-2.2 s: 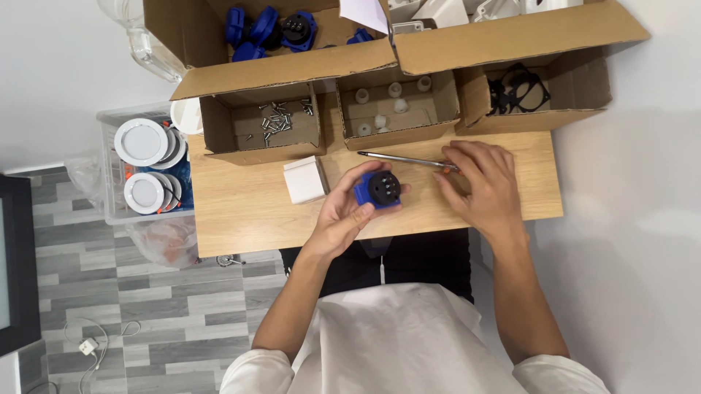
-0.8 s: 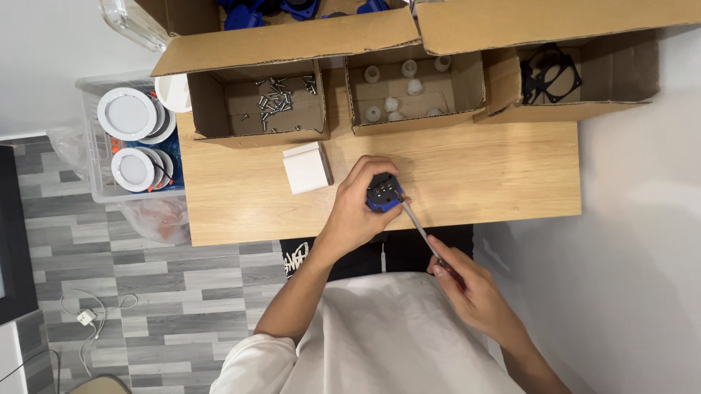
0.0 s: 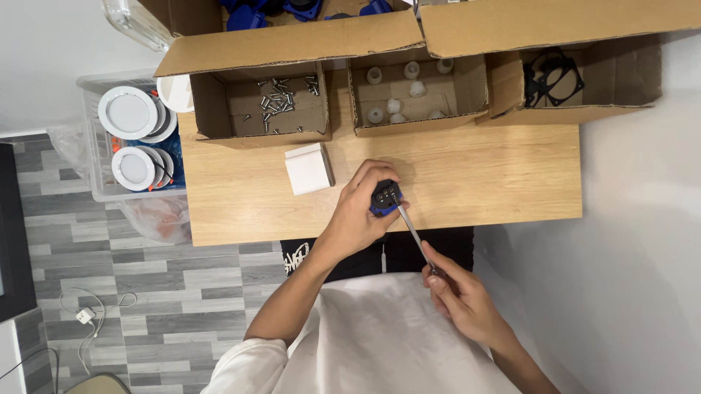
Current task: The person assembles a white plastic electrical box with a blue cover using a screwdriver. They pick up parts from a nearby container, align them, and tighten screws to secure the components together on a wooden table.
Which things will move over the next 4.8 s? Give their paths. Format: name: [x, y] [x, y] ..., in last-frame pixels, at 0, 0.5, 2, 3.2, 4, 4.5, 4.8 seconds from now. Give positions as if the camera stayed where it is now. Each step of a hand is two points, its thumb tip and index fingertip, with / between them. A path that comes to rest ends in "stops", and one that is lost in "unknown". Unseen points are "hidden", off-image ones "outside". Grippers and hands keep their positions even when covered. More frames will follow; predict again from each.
screwdriver with orange handle: [423, 250] [421, 248] [417, 236] [417, 237] [420, 238] [415, 240] [411, 247]
left hand: [410, 209]/[400, 188] [408, 209]/[398, 188] [404, 201]/[392, 181] stops
right hand: [435, 285]/[427, 249] [433, 283]/[427, 249] [431, 270]/[421, 242] [425, 270]/[420, 240] [431, 266]/[423, 243] [427, 272]/[419, 242] [423, 280]/[416, 244]

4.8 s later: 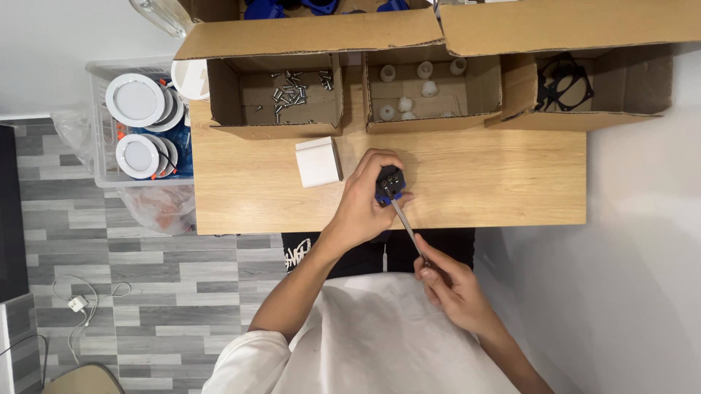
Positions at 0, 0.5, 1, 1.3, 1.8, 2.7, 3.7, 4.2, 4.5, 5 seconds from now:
blue socket with hinged cover and black back: [389, 185] [388, 192] [408, 196] [443, 188] [512, 184] [449, 33] [465, 8] [473, 30] [468, 31] [474, 28]
screwdriver with orange handle: [417, 244] [425, 249] [495, 215] [477, 190] [455, 174] stops
left hand: [417, 199]/[403, 174] [420, 208]/[403, 182] [415, 228]/[428, 181] [448, 226]/[472, 164] [511, 270]/[563, 168] outside outside/[500, 10] outside/[528, 57] outside/[519, 52] outside/[529, 53]
right hand: [427, 278]/[422, 242] [435, 284]/[428, 249] [501, 237]/[499, 218] [473, 207]/[472, 192] [458, 194]/[462, 183] [404, 162]/outside [566, 28]/outside outside/[535, 1] outside/[525, 22] outside

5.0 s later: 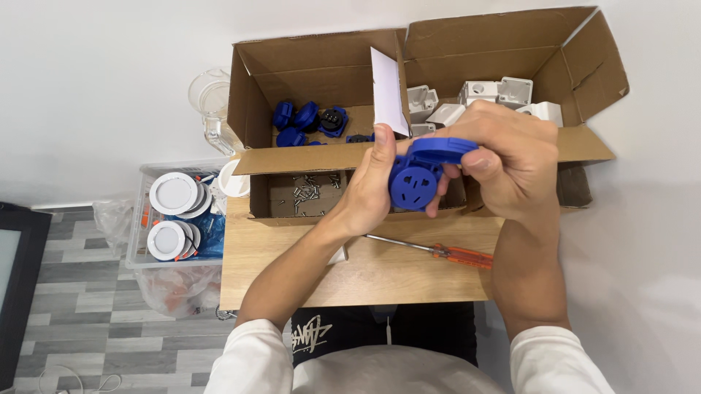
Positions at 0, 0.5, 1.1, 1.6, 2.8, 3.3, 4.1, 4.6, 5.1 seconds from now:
blue socket with hinged cover and black back: [419, 175] [417, 178] [410, 183] [399, 186] [386, 164] [384, 152] [398, 150] [402, 160] [404, 161]
left hand: [380, 134]/[457, 182] [379, 132]/[459, 180] [363, 130]/[445, 147] [357, 133]/[436, 184] [367, 163]/[404, 128] [418, 193]/[392, 119] [389, 176]/[385, 119] [399, 205]/[383, 141] [403, 205]/[382, 123]
right hand: [471, 167]/[430, 160] [471, 180]/[422, 149] [415, 232]/[412, 159] [386, 219]/[408, 159] [401, 195]/[405, 183] [425, 183]/[424, 122] [424, 170]/[441, 142] [416, 200]/[435, 132] [414, 189]/[441, 156]

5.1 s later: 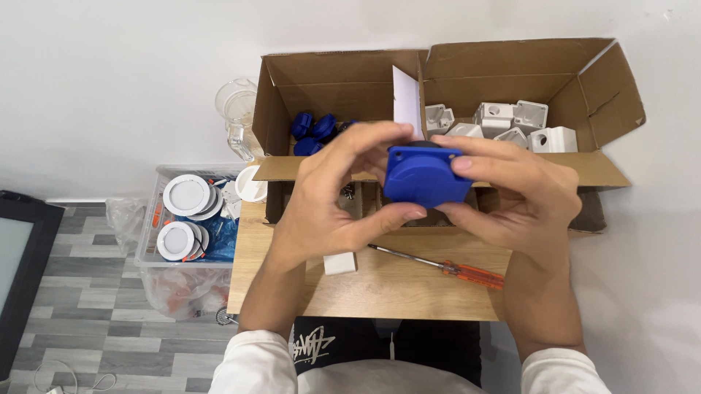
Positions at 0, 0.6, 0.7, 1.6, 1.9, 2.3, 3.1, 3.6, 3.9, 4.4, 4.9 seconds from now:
blue socket with hinged cover and black back: [427, 175] [423, 173] [425, 171] [412, 157] [399, 156] [396, 163] [402, 160] [337, 132] [310, 101] [321, 131] [330, 127]
left hand: [425, 217]/[409, 139] [405, 186]/[421, 184] [409, 192]/[417, 190] [421, 189]/[419, 140] [401, 172]/[404, 128] [416, 188]/[401, 132] [391, 190]/[371, 188] [363, 156]/[357, 102] [322, 122]/[315, 86] [318, 157]/[325, 126] [332, 135]/[327, 107]
right hand: [434, 203]/[462, 172] [441, 201]/[454, 147] [439, 204]/[452, 151] [431, 181]/[429, 191] [453, 184]/[443, 197] [427, 193]/[429, 167] [440, 182]/[434, 182] [388, 198]/[382, 187] [337, 275]/[337, 256] [336, 295]/[323, 263] [348, 292]/[330, 263]

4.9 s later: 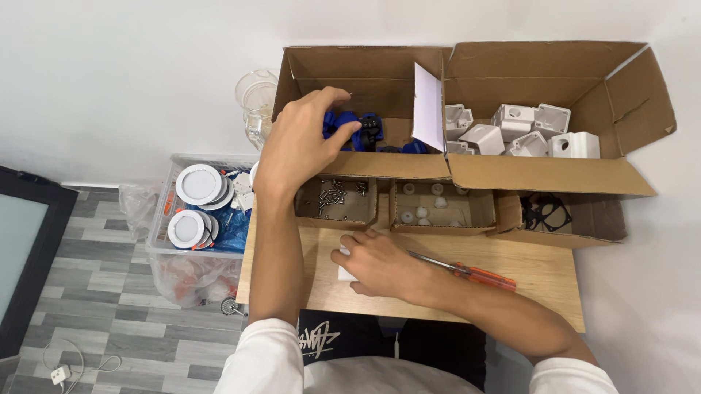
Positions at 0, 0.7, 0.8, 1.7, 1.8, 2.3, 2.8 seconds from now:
white plastic electrical box: [349, 263] [510, 187] [517, 193] [515, 190] [522, 193] [520, 185] [530, 188]
left hand: [354, 133]/[350, 104] [429, 229]/[450, 131] [450, 244]/[468, 136] [461, 239]/[463, 168] [463, 241]/[464, 171] [462, 232]/[464, 143] [464, 229]/[469, 170]
right hand: [358, 291]/[341, 261] [450, 240]/[514, 157] [446, 241]/[509, 167] [533, 235]/[486, 149] [525, 234]/[484, 151] [477, 233]/[490, 173] [513, 227]/[491, 132]

